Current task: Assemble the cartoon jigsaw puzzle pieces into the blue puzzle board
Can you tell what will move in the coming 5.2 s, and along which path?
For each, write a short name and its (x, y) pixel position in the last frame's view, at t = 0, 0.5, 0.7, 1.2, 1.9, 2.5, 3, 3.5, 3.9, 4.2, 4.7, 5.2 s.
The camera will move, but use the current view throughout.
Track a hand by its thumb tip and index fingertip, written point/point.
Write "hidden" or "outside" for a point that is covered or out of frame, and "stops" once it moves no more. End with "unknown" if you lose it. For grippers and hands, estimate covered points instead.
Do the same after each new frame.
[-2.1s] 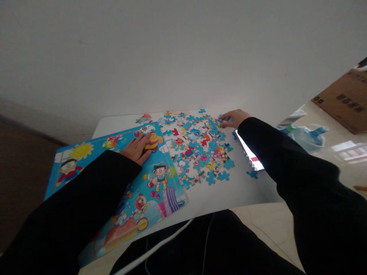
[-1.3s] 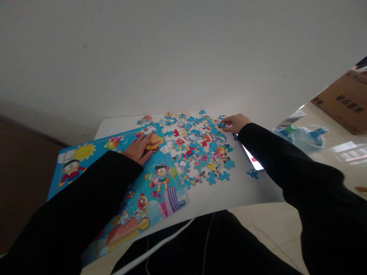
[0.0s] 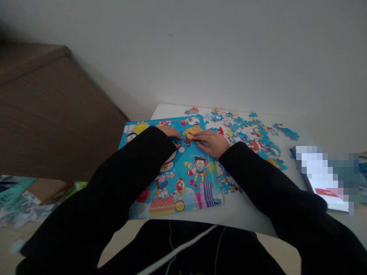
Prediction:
right hand: (197, 143)/(190, 140) (198, 143)/(190, 140) (198, 142)/(191, 140) (198, 142)/(191, 140) (198, 142)/(191, 140) (200, 158)/(193, 152) (273, 136)/(266, 133) (264, 128)/(255, 122) (252, 123)/(245, 119) (223, 114)/(219, 111) (232, 113)/(230, 116) (240, 116)/(239, 116)

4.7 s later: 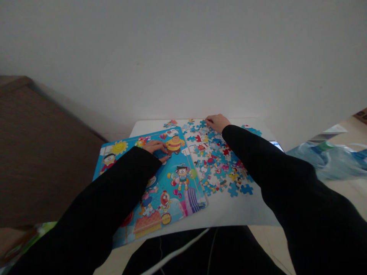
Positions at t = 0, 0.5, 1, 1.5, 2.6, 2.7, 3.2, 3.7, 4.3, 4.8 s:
right hand: (206, 121)/(205, 124) (213, 123)/(213, 123) (213, 138)/(208, 132) (213, 150)/(207, 140) (227, 180)/(216, 162) (224, 178)/(215, 160) (227, 184)/(218, 164) (236, 146)/(232, 136) (245, 141)/(242, 135) (254, 149)/(248, 146)

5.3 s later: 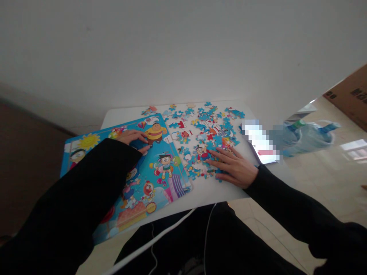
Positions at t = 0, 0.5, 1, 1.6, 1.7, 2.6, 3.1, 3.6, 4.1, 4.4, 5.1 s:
right hand: (216, 174)/(206, 162) (210, 157)/(205, 141) (213, 159)/(208, 139) (185, 153)/(188, 149) (183, 154)/(186, 150) (161, 114)/(153, 115) (160, 120)/(153, 118) (158, 123)/(151, 115) (157, 123)/(153, 117) (156, 120)/(153, 116) (157, 115)/(154, 112)

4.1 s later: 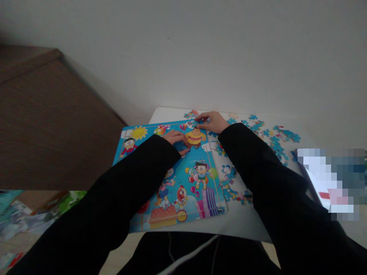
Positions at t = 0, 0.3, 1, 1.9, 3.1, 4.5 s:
mostly blue jigsaw piece: (196, 122) (196, 122) (197, 118) (199, 120) (128, 165) (163, 166)
left hand: (188, 149)/(187, 145) (188, 149)/(186, 145) (188, 149)/(186, 145) (187, 148)/(186, 146) (119, 216)/(120, 201) (130, 201)/(133, 194)
right hand: (197, 127)/(195, 120) (198, 124)/(195, 119) (199, 119)/(197, 115) (199, 116)/(199, 116) (133, 164)/(129, 164) (167, 166)/(165, 166)

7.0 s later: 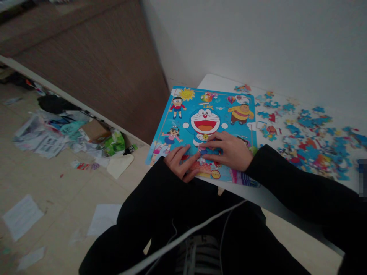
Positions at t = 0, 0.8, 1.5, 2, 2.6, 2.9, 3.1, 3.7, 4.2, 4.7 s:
mostly blue jigsaw piece: (201, 151) (202, 150) (210, 148) (209, 148) hidden hidden hidden hidden hidden hidden
jigsaw piece with a girl's face: hidden hidden hidden hidden (323, 174) (323, 174) (323, 174) (331, 166) (326, 131) (208, 141)
left hand: (199, 169)/(198, 154) (190, 164)/(192, 154) (190, 162)/(191, 156) (184, 159)/(186, 149) (201, 167)/(207, 149) (205, 170)/(213, 151) (206, 172)/(213, 151) (208, 176)/(211, 152) (209, 178)/(208, 153) (215, 182)/(212, 153)
right hand: (204, 156)/(200, 147) (204, 157)/(201, 147) (208, 155)/(210, 146) (207, 155)/(208, 147) (278, 204)/(267, 194) (333, 203)/(322, 191) (330, 182)/(334, 173) (337, 164)/(333, 166) (330, 131)/(329, 134) (209, 138)/(206, 136)

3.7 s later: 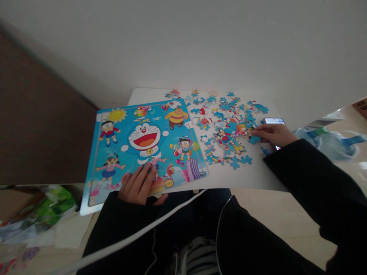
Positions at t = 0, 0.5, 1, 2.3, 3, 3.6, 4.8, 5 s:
mostly blue jigsaw piece: hidden hidden hidden hidden hidden hidden (129, 143) (157, 139)
jigsaw piece with a girl's face: (250, 133) (228, 114) (156, 155) stops
left hand: (166, 189)/(157, 167) (167, 191)/(157, 168) (174, 191)/(161, 166) (179, 190)/(162, 161) (151, 178)/(147, 166) (148, 174)/(147, 168) (136, 150)/(137, 142) (161, 145)/(161, 138)
right hand: (251, 131)/(251, 133) (227, 114)/(231, 115) (154, 153)/(152, 152) (167, 164)/(157, 155) (168, 171)/(157, 156) (169, 171)/(155, 164) (169, 164)/(162, 151) (169, 164)/(163, 152)

